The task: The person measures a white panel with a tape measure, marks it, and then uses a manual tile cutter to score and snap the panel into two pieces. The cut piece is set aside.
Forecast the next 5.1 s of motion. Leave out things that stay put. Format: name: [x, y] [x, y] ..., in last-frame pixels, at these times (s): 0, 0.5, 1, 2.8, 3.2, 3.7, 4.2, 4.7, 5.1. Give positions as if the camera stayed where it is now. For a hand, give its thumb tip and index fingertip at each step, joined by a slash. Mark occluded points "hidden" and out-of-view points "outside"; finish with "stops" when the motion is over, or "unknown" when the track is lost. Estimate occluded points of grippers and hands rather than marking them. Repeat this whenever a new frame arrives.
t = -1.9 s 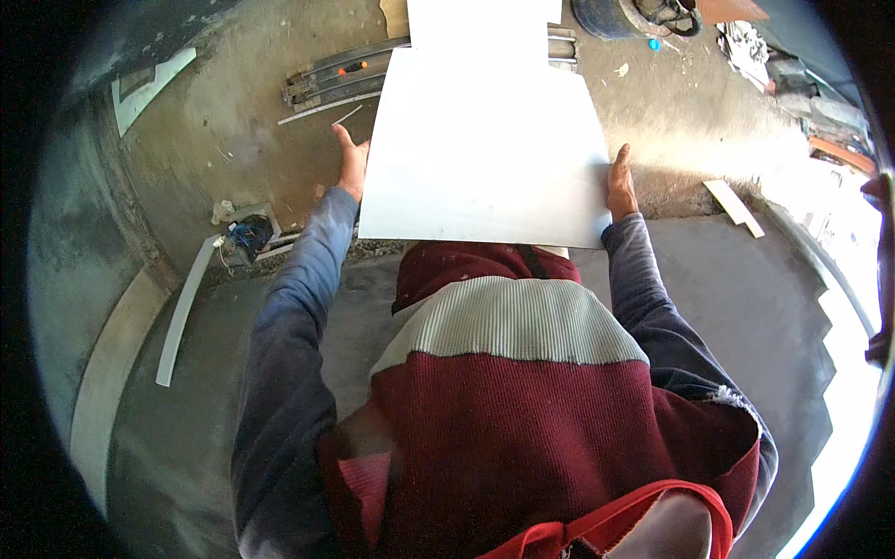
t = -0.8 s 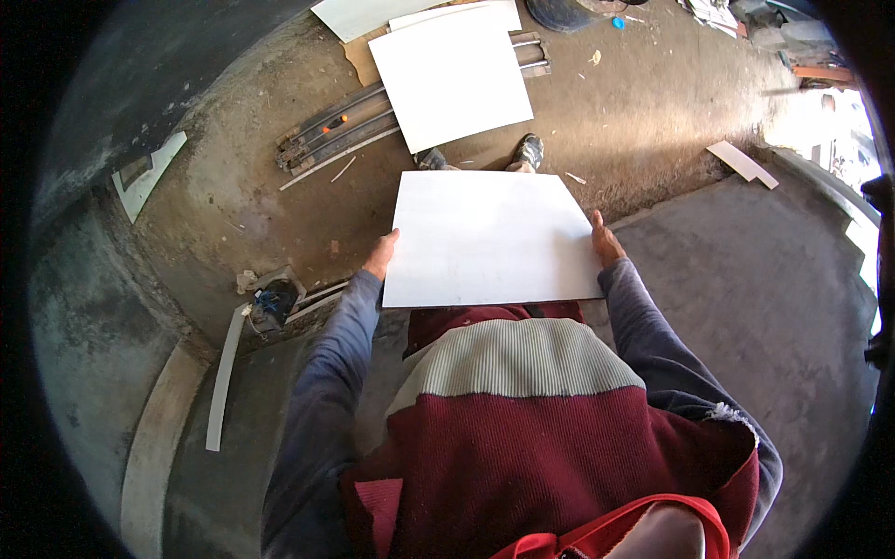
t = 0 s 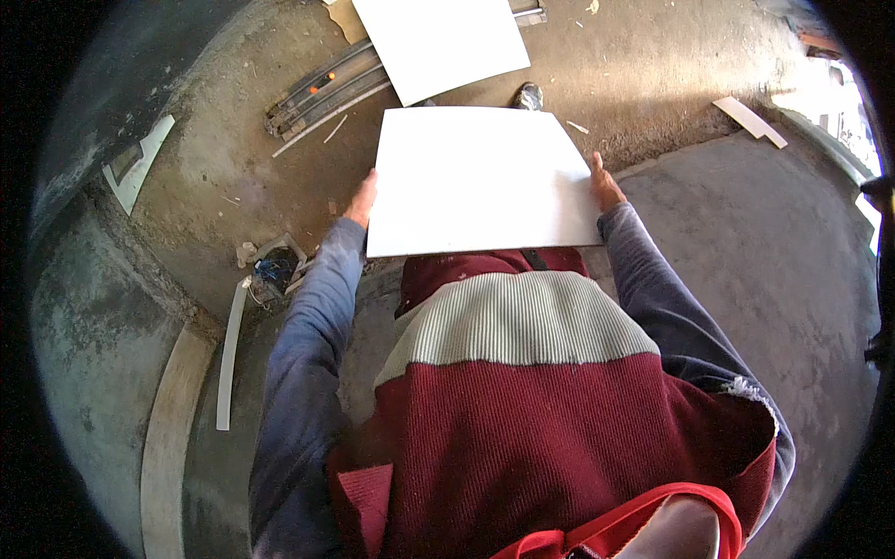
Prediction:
large white tile panel: [480, 173] [478, 164] [476, 184] [471, 162] [455, 120] [440, 124] [436, 126] [440, 129] [459, 137]
left hand: [375, 166]/[397, 171] [365, 166]/[390, 170] [369, 180]/[390, 183] [352, 169]/[377, 175] [308, 148]/[319, 148] [284, 163]/[303, 161] [285, 169]/[303, 164] [297, 159]/[323, 158] [321, 158]/[341, 161]
right hand: [589, 165]/[593, 151] [590, 161]/[599, 140] [583, 170]/[586, 157] [607, 141]/[580, 152] [611, 114]/[565, 118] [600, 117]/[553, 120] [603, 122]/[556, 127] [596, 131]/[556, 142] [615, 134]/[573, 149]

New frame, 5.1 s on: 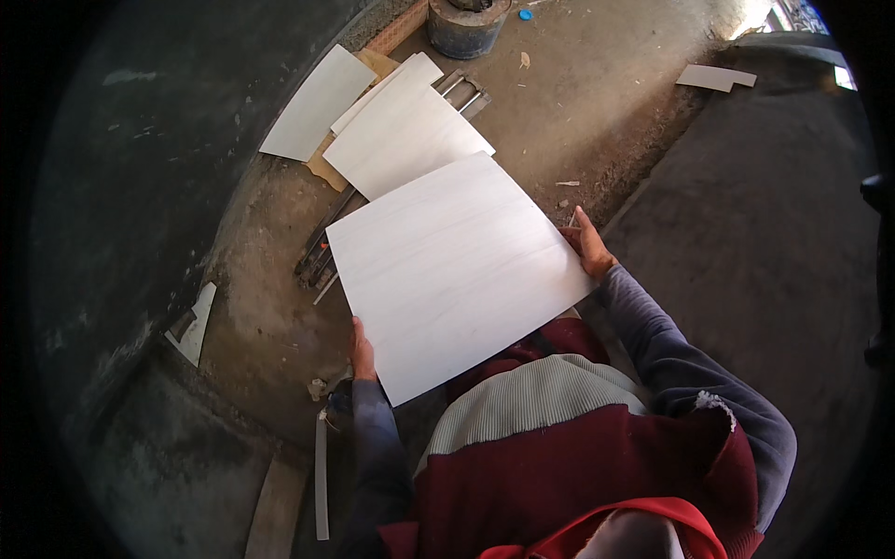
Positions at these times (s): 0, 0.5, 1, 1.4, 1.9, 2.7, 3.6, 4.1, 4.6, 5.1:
large white tile panel: [450, 268] [487, 259] [497, 248] [501, 263] [507, 266] [457, 208] [398, 139] [403, 147] stops
left hand: [352, 318]/[370, 312] [384, 292]/[397, 289] [391, 283]/[400, 285] [399, 295]/[408, 296] [413, 295]/[418, 303] [375, 241]/[381, 252] [359, 192]/[365, 192] [374, 200]/[380, 200] [380, 202]/[387, 202] [381, 201]/[388, 200]
right hand: [576, 206]/[551, 232] [588, 234]/[586, 240] [593, 223]/[590, 229] [594, 241]/[588, 248] [603, 252]/[597, 260] [557, 189]/[559, 200] [486, 105]/[491, 117] stops

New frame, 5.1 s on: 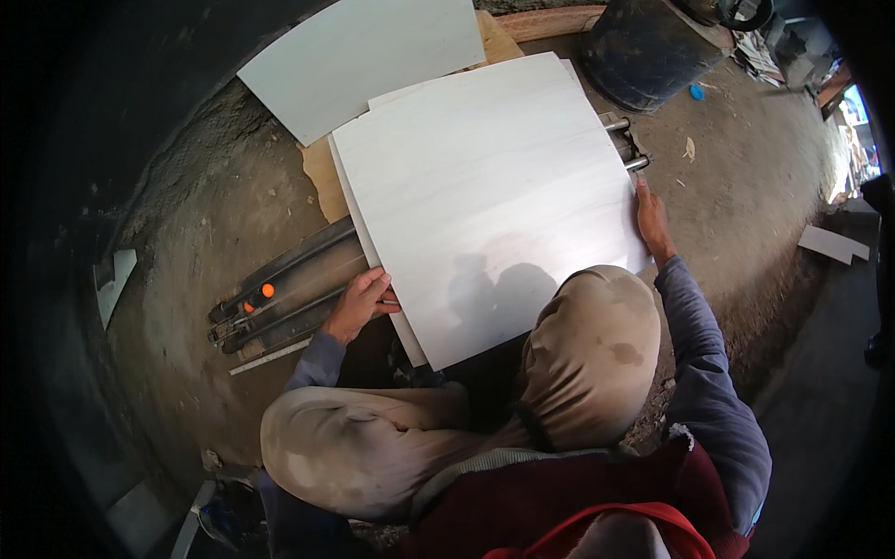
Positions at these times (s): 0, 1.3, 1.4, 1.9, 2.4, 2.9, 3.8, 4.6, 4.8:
large white tile panel: [482, 198] [487, 207] [488, 207] [489, 205] [494, 207] [492, 209] [489, 205] [499, 203] [509, 202]
left hand: [388, 272]/[402, 275] [391, 270]/[400, 273] [392, 271]/[399, 272] [392, 260]/[393, 271] [391, 247]/[388, 272] [390, 249]/[385, 276] [392, 253]/[387, 282] [359, 271]/[354, 283] [371, 294]/[376, 302]
right hand: [642, 178]/[634, 203] [632, 174]/[636, 193] [633, 172]/[638, 188] [633, 170]/[636, 185] [632, 169]/[634, 184] [632, 168]/[634, 184] [633, 176]/[633, 196] [629, 175]/[620, 196] [645, 177]/[625, 196]

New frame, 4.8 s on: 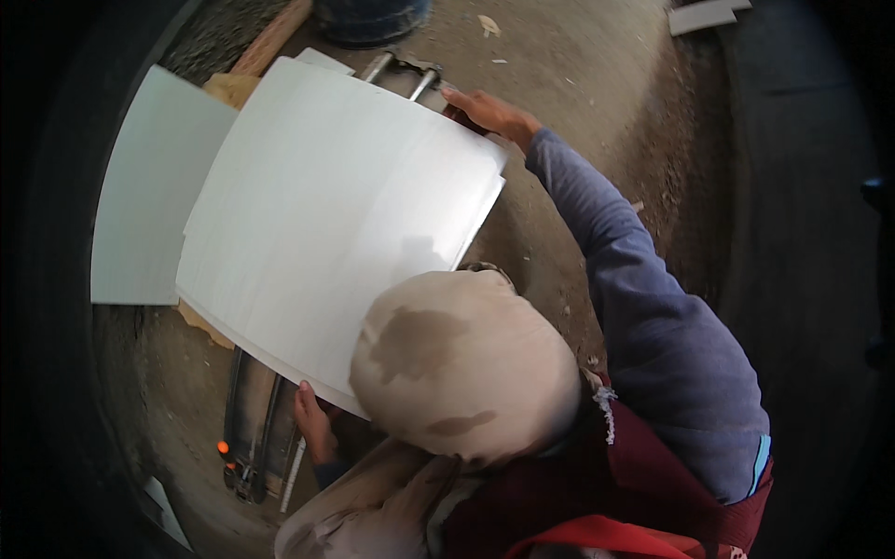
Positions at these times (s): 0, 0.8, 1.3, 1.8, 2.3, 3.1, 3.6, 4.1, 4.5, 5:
large white tile panel: [336, 221] [324, 225] [319, 226] [317, 222] [309, 223] [308, 230] [351, 191] [355, 188] [354, 192] [356, 204]
tape measure strip: [294, 472] [294, 472] [294, 472] [294, 472] [294, 472] [294, 472] [294, 472] [301, 447] [310, 456] [308, 457]
left hand: [303, 383]/[315, 383] [309, 364]/[274, 356] [290, 364]/[261, 360] [285, 355]/[264, 346] [316, 354]/[277, 342] [317, 354]/[279, 340] [315, 436]/[311, 436] [324, 413]/[313, 408] [324, 429]/[322, 425] [317, 447]/[310, 443]
right hand: [446, 89]/[446, 120] [411, 103]/[417, 120] [418, 102]/[421, 116] [427, 99]/[442, 105] [348, 111]/[372, 64] [358, 108]/[377, 65] [478, 99]/[488, 104] [473, 98]/[488, 97] [489, 106]/[502, 105] [475, 105]/[474, 99]

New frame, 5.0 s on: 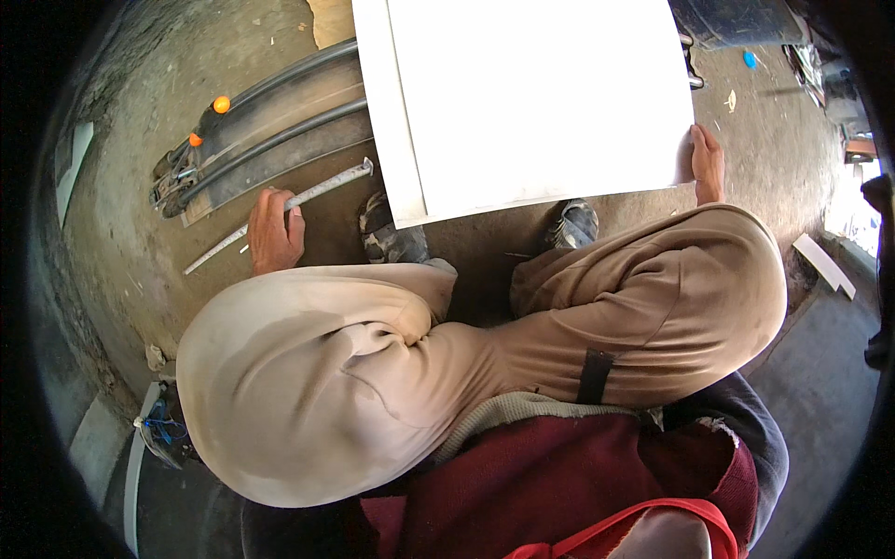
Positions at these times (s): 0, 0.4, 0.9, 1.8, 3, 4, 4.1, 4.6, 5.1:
large white tile panel: [543, 73] [541, 81] [537, 87] [532, 60] stops
tape measure strip: [285, 205] [318, 164] [406, 118] [334, 51] [340, 65] [340, 75] [340, 75] [340, 69] [331, 67]
left hand: [292, 207]/[290, 197] [334, 150]/[330, 152] [403, 120]/[398, 139] [341, 50]/[349, 54] [366, 62]/[356, 41] [366, 67]/[354, 47] [366, 68]/[354, 48] [366, 63]/[354, 44] [354, 51]/[338, 44]
right hand: [697, 127]/[694, 123] [695, 126]/[690, 120] [693, 148]/[682, 145] [682, 116]/[691, 107] [680, 82]/[685, 78] stops

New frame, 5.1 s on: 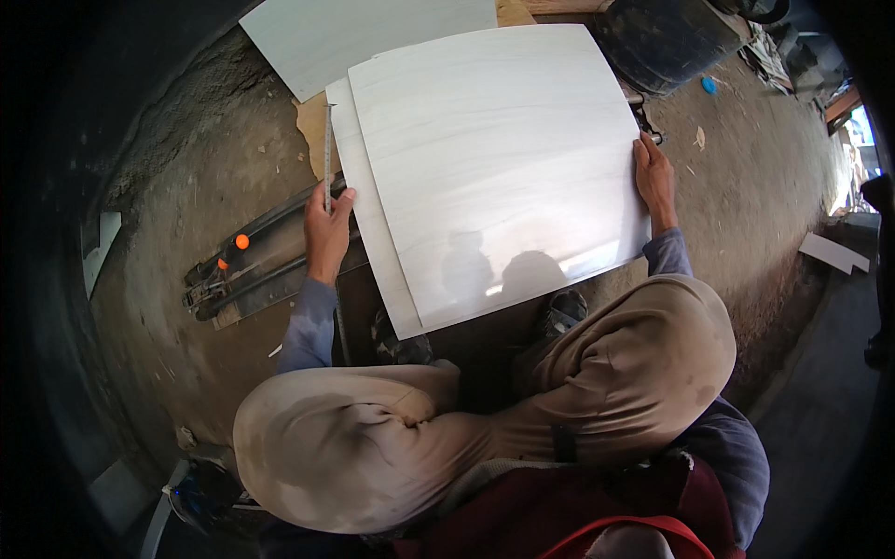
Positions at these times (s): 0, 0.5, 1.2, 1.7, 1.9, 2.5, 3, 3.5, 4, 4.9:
large white tile panel: [495, 165] [499, 159] [521, 160] [517, 162] [512, 163] [510, 168] [510, 167] [505, 167] [504, 165] [492, 159]
tape measure strip: [327, 204] [289, 106] [394, 47] [354, 59] [349, 64] [342, 71] [336, 72] [338, 73] [337, 73] [346, 79]
left hand: [345, 186]/[332, 176] outside/[376, 16] [402, 46]/[391, 49] [352, 62]/[355, 56] [345, 67]/[347, 61] [349, 74]/[346, 68] [346, 75]/[341, 70] [346, 76]/[344, 67] [344, 77]/[342, 68] [350, 83]/[350, 68]
right hand: [640, 141]/[644, 133] [639, 143]/[637, 133] [665, 249]/[656, 257] [652, 252]/[650, 242] [652, 251]/[658, 241] [654, 250]/[662, 237] [652, 251]/[659, 239] [648, 168]/[640, 180] [642, 157]/[648, 164] [567, 39]/[588, 31]

